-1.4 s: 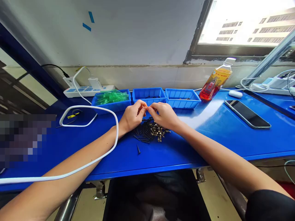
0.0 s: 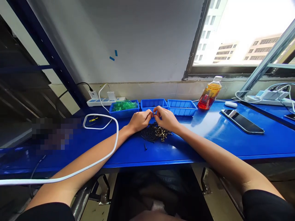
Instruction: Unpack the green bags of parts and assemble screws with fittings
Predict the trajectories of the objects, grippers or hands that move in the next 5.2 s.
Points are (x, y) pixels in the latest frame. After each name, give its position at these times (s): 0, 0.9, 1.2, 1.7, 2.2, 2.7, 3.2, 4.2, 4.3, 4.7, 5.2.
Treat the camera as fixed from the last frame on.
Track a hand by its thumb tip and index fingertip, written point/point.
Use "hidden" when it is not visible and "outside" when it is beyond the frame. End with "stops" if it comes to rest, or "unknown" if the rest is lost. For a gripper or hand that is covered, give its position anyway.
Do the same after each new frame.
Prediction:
right hand: (155, 116)/(152, 113) (154, 116)/(152, 115) (154, 114)/(153, 116) (153, 115)/(152, 117) (153, 115)/(154, 119) (154, 117)/(153, 115) (152, 116)/(154, 117) (151, 115)/(154, 118) (151, 116)/(154, 118) (152, 116)/(152, 115) (153, 115)/(154, 120)

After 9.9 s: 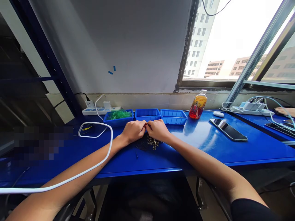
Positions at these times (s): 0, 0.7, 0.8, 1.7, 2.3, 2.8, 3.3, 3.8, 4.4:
left hand: (143, 127)/(144, 126) (143, 128)/(144, 128) (144, 128)/(144, 128) (143, 126)/(148, 123) (144, 127)/(149, 125) (143, 124)/(146, 122) (144, 123)/(145, 122) (145, 123)/(146, 124) (148, 132)/(153, 132)
right hand: (147, 126)/(148, 129) (147, 127)/(148, 131) (147, 127)/(148, 130) (147, 126)/(148, 129) (147, 126)/(149, 130) (146, 126)/(147, 128) (145, 124)/(146, 122) (148, 121)/(147, 120) (159, 120)/(158, 120)

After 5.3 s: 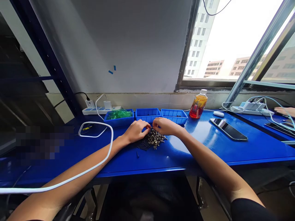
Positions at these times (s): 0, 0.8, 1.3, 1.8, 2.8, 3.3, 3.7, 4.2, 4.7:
right hand: (155, 127)/(153, 129) (152, 126)/(149, 127) stops

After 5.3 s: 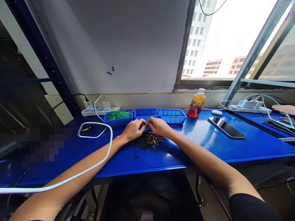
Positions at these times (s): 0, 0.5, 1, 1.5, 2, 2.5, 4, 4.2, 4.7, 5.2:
black screw with metal fitting: (147, 124) (146, 124) (157, 110) (174, 106) hidden hidden hidden hidden hidden hidden
right hand: (149, 124)/(147, 124) (149, 125)/(146, 124) (157, 111)/(156, 114) (174, 106)/(173, 107) (161, 126)/(157, 128) (162, 128)/(157, 131) (147, 126)/(149, 124) (147, 122)/(148, 123) (147, 121)/(147, 122) (148, 121)/(146, 121)

